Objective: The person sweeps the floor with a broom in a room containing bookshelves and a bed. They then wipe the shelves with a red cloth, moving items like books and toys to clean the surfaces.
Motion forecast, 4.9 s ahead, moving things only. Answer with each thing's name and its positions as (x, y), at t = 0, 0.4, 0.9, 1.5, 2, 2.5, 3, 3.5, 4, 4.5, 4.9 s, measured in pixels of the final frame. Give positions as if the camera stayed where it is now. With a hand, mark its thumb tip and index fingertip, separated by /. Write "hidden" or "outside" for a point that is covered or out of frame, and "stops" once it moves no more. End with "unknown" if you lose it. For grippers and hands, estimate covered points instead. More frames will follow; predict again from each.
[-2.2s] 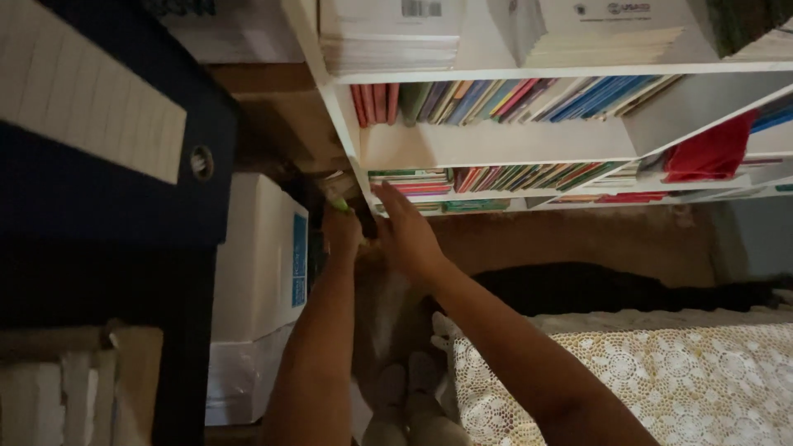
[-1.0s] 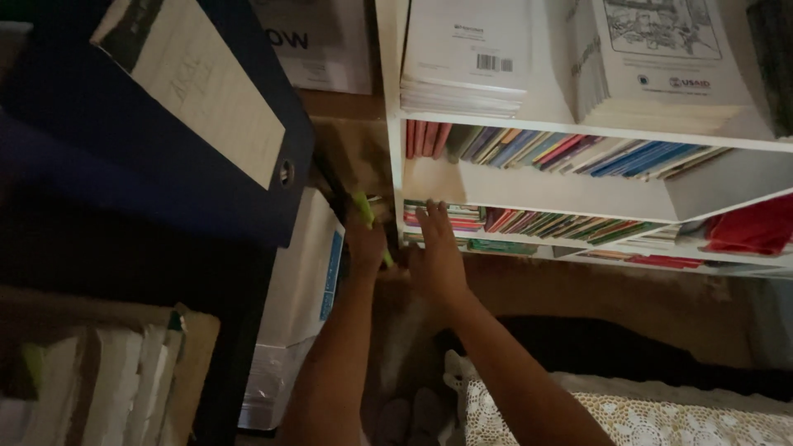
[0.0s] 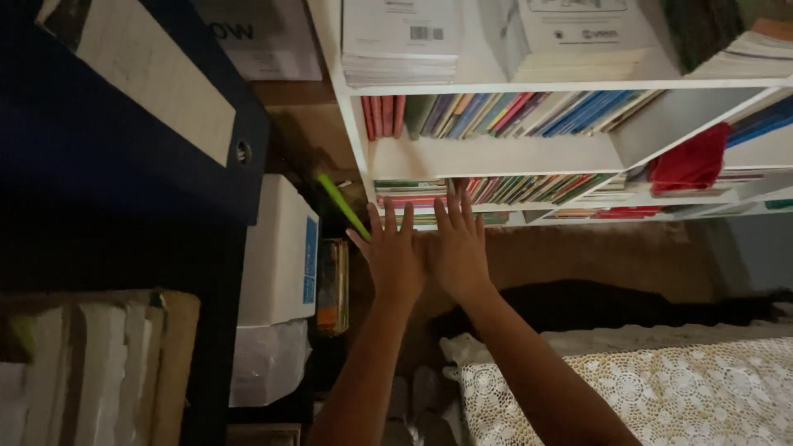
left hand: (411, 236)/(409, 203) (429, 232)/(431, 192) (437, 223)/(432, 178) (478, 222)/(489, 153) (517, 151)/(516, 86) (519, 78)/(514, 33) (542, 37)/outside (626, 24)/outside (617, 123)/(660, 33) (665, 107)/(717, 5) (638, 108)/outside
right hand: (428, 240)/(436, 198) (443, 235)/(450, 191) (448, 232)/(455, 185) (507, 212)/(521, 154) (533, 142)/(545, 85) (526, 85)/(533, 45) (546, 50)/(542, 20) (637, 34)/outside (642, 111)/(642, 47) (703, 93)/(701, 22) (664, 94)/(662, 22)

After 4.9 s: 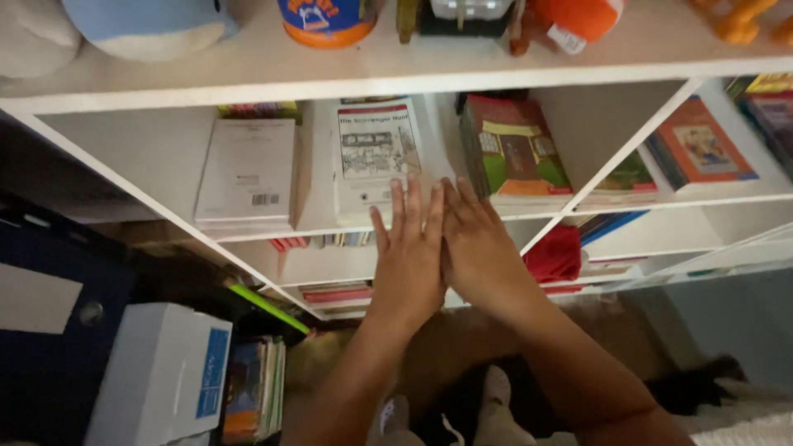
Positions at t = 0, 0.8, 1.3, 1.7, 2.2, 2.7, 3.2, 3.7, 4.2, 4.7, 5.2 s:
red cloth: (554, 254) (554, 254) (554, 254) (554, 254) (561, 253) (606, 251) (594, 230) (509, 234) (289, 204) (355, 96) (379, 25)
light blue plush toy: (149, 25) (149, 25) (149, 25) (149, 25) (149, 25) (149, 25) (149, 25) (149, 25) (149, 25) (149, 25) outside
left hand: (432, 257)/(441, 186) (593, 294)/(601, 257) (548, 286)/(562, 241) (545, 287)/(549, 239) (551, 279)/(545, 230) (584, 291)/(576, 244) (571, 261)/(528, 207) (460, 228)/(413, 164) (322, 226)/(228, 127) (226, 117)/(156, 56) (220, 38)/outside
right hand: (448, 247)/(440, 196) (589, 284)/(602, 242) (558, 260)/(559, 241) (564, 249)/(572, 228) (555, 244)/(562, 238) (606, 249)/(614, 245) (591, 220)/(597, 211) (522, 188)/(524, 170) (300, 217)/(306, 172) (395, 111)/(409, 93) (406, 69)/(423, 66)

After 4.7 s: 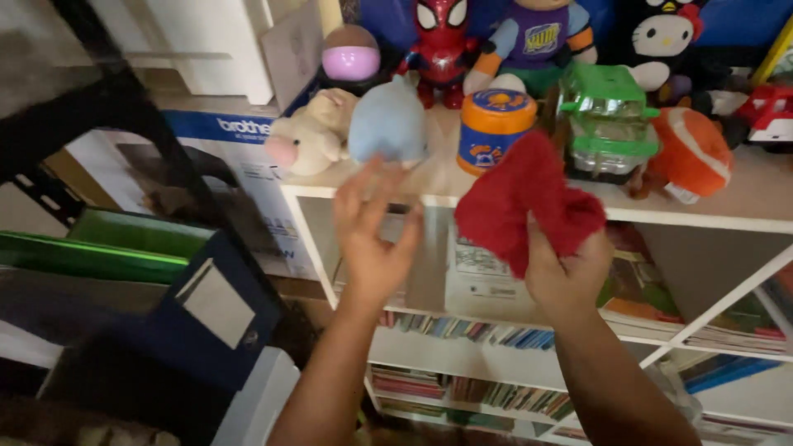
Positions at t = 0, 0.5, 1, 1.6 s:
red cloth: (527, 204) (552, 170) (442, 149) (422, 145)
light blue plush toy: (388, 123) (398, 114) (371, 105) (389, 119)
left hand: (420, 206)/(403, 168) (412, 157)/(388, 84) (402, 145)/(362, 71) (396, 179)/(373, 82)
right hand: (531, 217)/(545, 206) (545, 190)/(560, 189) (459, 180)/(459, 141) (426, 192)/(432, 131)

